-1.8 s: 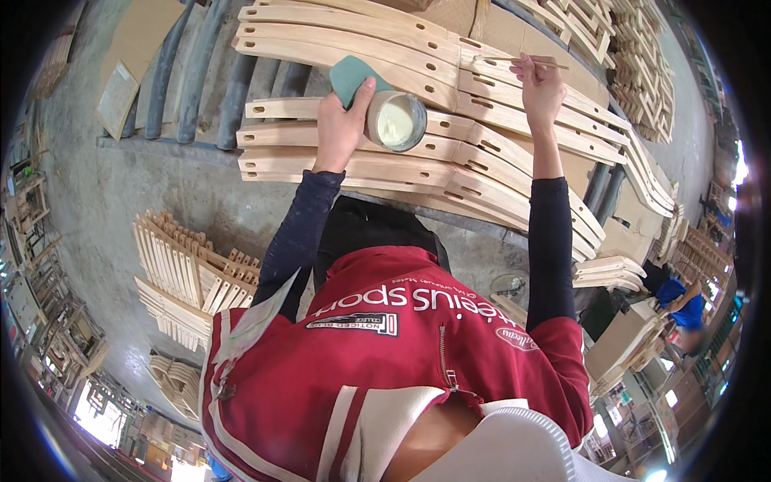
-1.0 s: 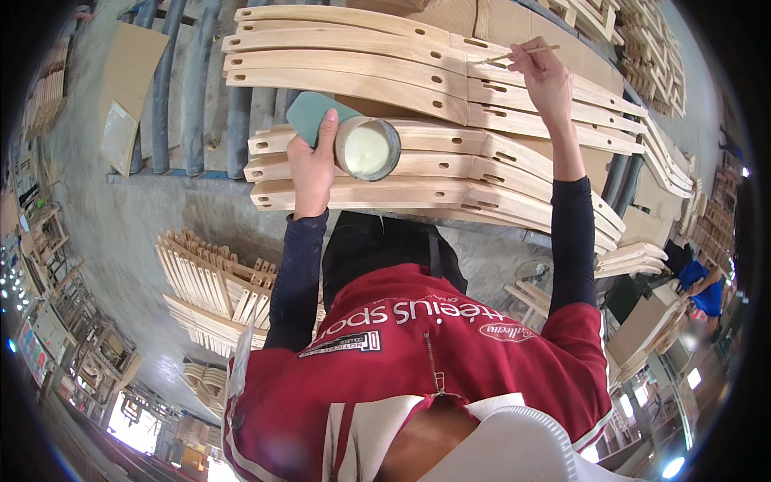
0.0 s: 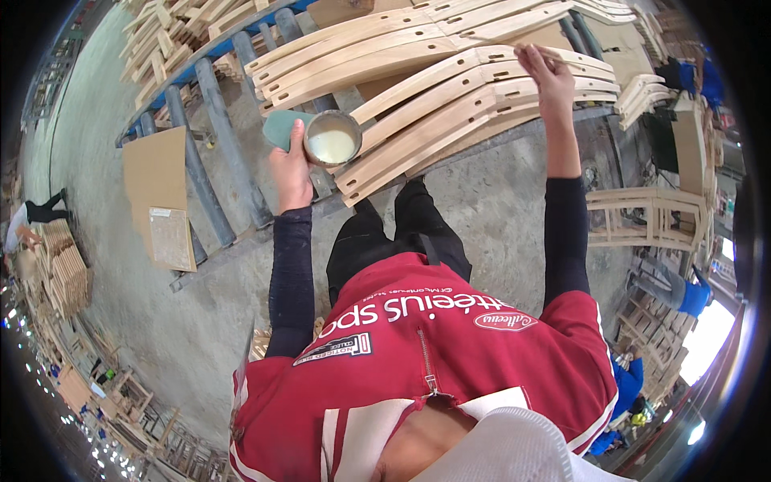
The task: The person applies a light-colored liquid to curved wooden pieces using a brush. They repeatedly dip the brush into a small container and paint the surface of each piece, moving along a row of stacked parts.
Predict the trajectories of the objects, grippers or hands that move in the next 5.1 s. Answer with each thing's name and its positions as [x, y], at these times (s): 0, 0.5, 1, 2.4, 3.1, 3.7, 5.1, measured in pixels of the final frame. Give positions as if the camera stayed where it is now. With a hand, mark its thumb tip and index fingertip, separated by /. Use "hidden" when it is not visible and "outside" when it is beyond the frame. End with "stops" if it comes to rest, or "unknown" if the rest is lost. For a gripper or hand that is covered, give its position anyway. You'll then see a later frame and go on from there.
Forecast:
small round glue container: [331, 137] [414, 129] [438, 128] [430, 125] stops
thin wooden brush stick: [512, 46] [491, 135] [497, 132] [509, 102] [507, 101] [505, 98] [516, 118]
teal flat pad: [283, 128] [360, 99] [386, 90] [396, 110] [397, 109] stops
left hand: [296, 120]/[309, 125] [379, 100]/[387, 113] [408, 97]/[408, 113] [405, 110]/[410, 112] [405, 110]/[412, 111] [406, 109]/[413, 111] [410, 102]/[414, 108]
right hand: [532, 48]/[528, 44] [501, 128]/[501, 126] [513, 126]/[507, 122] [522, 98]/[518, 99] [517, 95]/[514, 98] [516, 93]/[513, 95] [522, 116]/[518, 115]

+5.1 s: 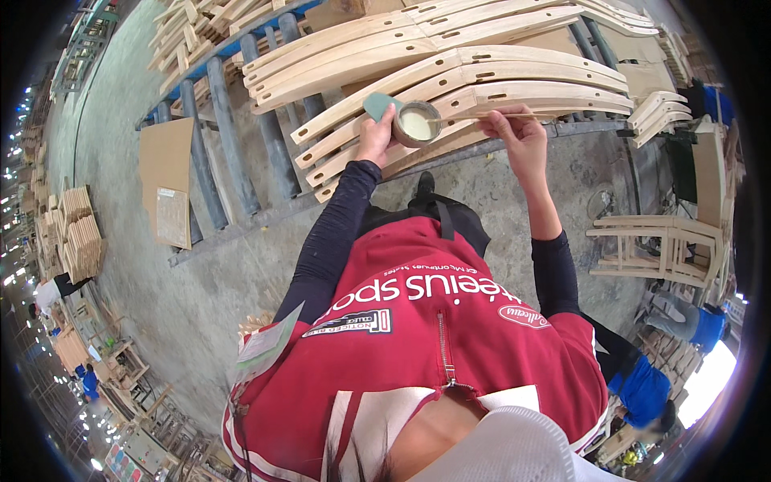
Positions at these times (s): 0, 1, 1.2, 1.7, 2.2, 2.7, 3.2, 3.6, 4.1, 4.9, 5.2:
small round glue container: [417, 124] [415, 123] [412, 128] [398, 135] [395, 137] [390, 137] [380, 134] [377, 123] [391, 116] [388, 120] [383, 124]
thin wooden brush stick: [488, 117] [469, 122] [481, 103] [481, 82] [476, 76] [469, 73] [462, 75] [474, 72] [451, 112] [478, 77] [480, 56]
teal flat pad: [379, 105] [371, 98] [372, 104] [355, 114] [351, 116] [344, 119] [335, 120] [330, 107] [339, 86] [339, 100] [332, 104]
left hand: [390, 103]/[398, 110] [385, 97]/[393, 110] [384, 105]/[389, 116] [369, 114]/[375, 120] [365, 115]/[375, 123] [359, 118]/[368, 125] [348, 117]/[356, 123] [345, 104]/[356, 113] [359, 88]/[363, 105] [353, 98]/[366, 109] [348, 102]/[357, 109]
right hand: [494, 114]/[491, 114] [480, 113]/[474, 118] [497, 99]/[488, 103] [490, 75]/[488, 78] [485, 71]/[483, 73] [464, 72]/[466, 72] [457, 74]/[457, 74] [480, 71]/[475, 67] [443, 109]/[442, 110] [484, 64]/[476, 66] [480, 51]/[480, 55]

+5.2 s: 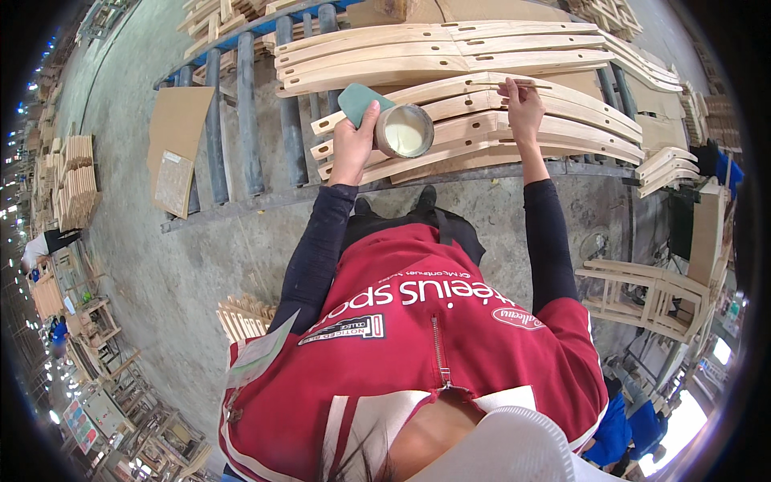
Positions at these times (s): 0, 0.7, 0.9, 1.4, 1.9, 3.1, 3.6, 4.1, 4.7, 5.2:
small round glue container: [405, 131] [397, 135] [393, 135] [388, 138] [397, 129] [418, 89] [410, 97] [400, 103] [394, 105] [387, 108]
thin wooden brush stick: [508, 84] [504, 79] [500, 78] [491, 70] [498, 73] [470, 80] [492, 60] [485, 65] [480, 58] [469, 55]
teal flat pad: [359, 102] [351, 108] [347, 109] [339, 117] [347, 113] [370, 68] [367, 77] [357, 84] [351, 87] [343, 92]
left hand: [375, 103]/[382, 112] [367, 107]/[376, 117] [364, 110]/[371, 118] [354, 114]/[364, 123] [364, 109]/[368, 115] [385, 66]/[395, 85] [380, 75]/[386, 92] [370, 80]/[379, 95] [364, 82]/[375, 99] [357, 89]/[364, 101]
right hand: [509, 80]/[508, 83] [505, 74]/[504, 78] [499, 74]/[500, 77] [484, 68]/[486, 69] [494, 72]/[494, 70] [481, 73]/[476, 77] [497, 50]/[496, 56] [485, 57]/[487, 62] [474, 54]/[477, 57] [461, 53]/[469, 56]

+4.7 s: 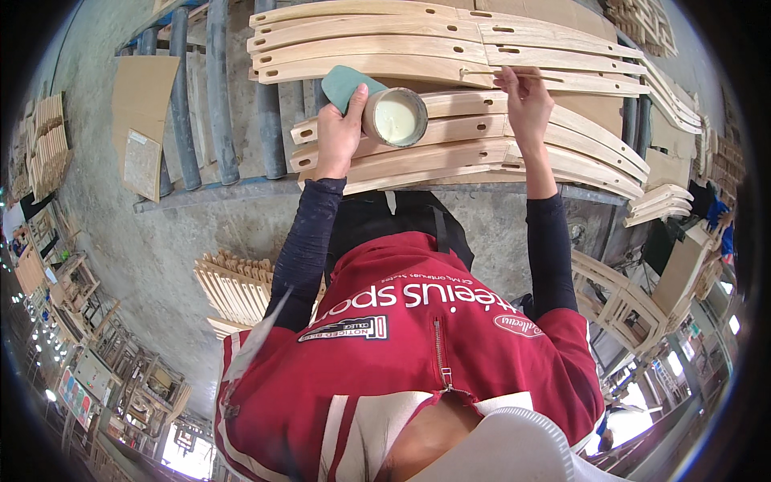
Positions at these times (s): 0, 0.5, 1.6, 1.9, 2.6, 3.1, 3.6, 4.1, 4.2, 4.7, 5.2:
small round glue container: [395, 117] [385, 116] [413, 88] [406, 89] [383, 105] [378, 111] [374, 111] [370, 111] stops
thin wooden brush stick: [512, 75] [500, 67] [470, 101] [473, 94] [513, 52] [512, 51] [501, 48] [498, 41] [496, 40] stops
teal flat pad: [345, 87] [334, 89] [354, 45] [347, 53] [329, 75] [324, 82] [321, 84] [316, 85] stops
left hand: [362, 85]/[373, 103] [352, 90]/[358, 99] [375, 49]/[381, 68] [366, 53]/[375, 72] [346, 75]/[353, 86] [339, 81]/[354, 99] [336, 81]/[350, 98] [331, 83]/[344, 95] stops
right hand: [506, 68]/[508, 71] [490, 62]/[498, 67] [482, 95]/[476, 94] [488, 87]/[481, 89] [516, 45]/[516, 48] [516, 44]/[513, 48] [497, 43]/[499, 46] [492, 35]/[497, 40] [488, 35]/[493, 38] [483, 33]/[489, 38] [487, 37]/[494, 43]

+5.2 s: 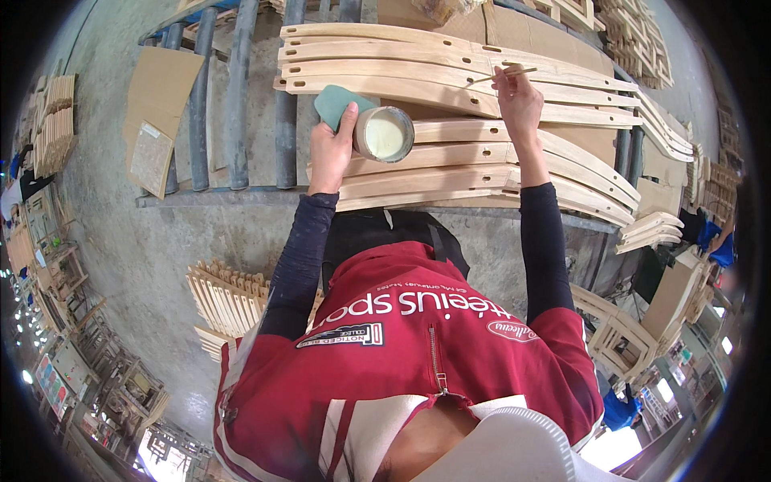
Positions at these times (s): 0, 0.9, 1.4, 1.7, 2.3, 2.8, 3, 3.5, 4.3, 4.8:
small round glue container: [384, 134] [415, 108] [414, 105] [418, 106] [385, 125] [378, 126] [377, 125] [375, 127] [365, 137] [364, 148]
thin wooden brush stick: [500, 76] [482, 119] [473, 108] [474, 102] [516, 62] [516, 61] [514, 61] [513, 63] [488, 49] [493, 50]
teal flat pad: [337, 105] [364, 68] [360, 71] [366, 72] [334, 100] [329, 100] [328, 99] [325, 102] [312, 120] [311, 132]
left hand: [352, 105]/[362, 119] [384, 72]/[386, 90] [377, 72]/[385, 90] [382, 75]/[389, 94] [348, 97]/[360, 112] [345, 101]/[351, 111] [345, 100]/[351, 112] [341, 101]/[352, 116] [327, 116]/[338, 123] [325, 130]/[335, 136]
right hand: [496, 70]/[502, 76] [477, 113]/[478, 115] [492, 102]/[488, 104] [494, 98]/[486, 99] [516, 55]/[513, 60] [517, 53]/[513, 61] [515, 53]/[511, 60] [513, 54]/[510, 60] [485, 44]/[490, 49] [490, 45]/[494, 48]

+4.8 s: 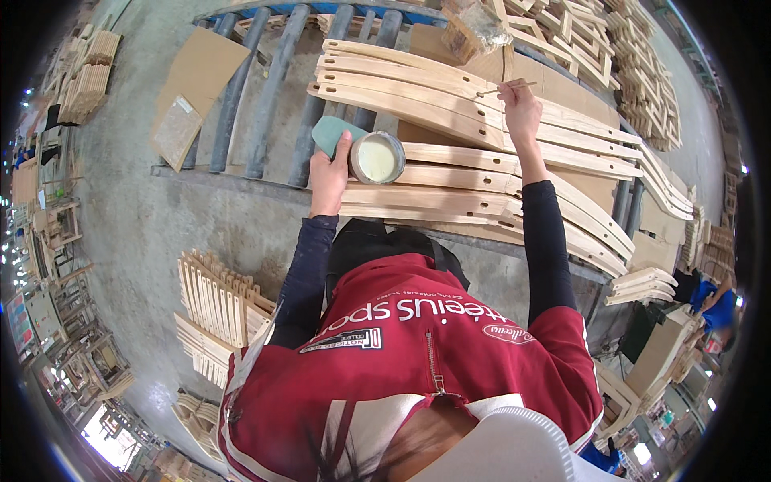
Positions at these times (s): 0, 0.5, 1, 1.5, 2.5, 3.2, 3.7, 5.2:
small round glue container: [377, 158] [367, 187] [365, 199] [317, 201] [299, 207] [287, 209] [283, 211] [279, 206]
thin wooden brush stick: [506, 89] [549, 124] [458, 203] [370, 222] [385, 211] [385, 205] [380, 205] [360, 209]
teal flat pad: [333, 134] [322, 171] [318, 181] [279, 163] [269, 178] [257, 182] [252, 185] [247, 182]
left hand: [346, 134]/[353, 143] [337, 171]/[343, 171] [334, 181]/[341, 181] [290, 172]/[300, 178] [280, 180]/[289, 190] [266, 185]/[276, 194] [262, 188]/[271, 197] [255, 186]/[266, 191]
right hand: [503, 84]/[507, 88] [550, 122]/[548, 117] [472, 198]/[468, 198] [358, 219]/[363, 219] [392, 210]/[391, 210] [387, 200]/[390, 201] [384, 203]/[387, 204] [356, 205]/[358, 205]

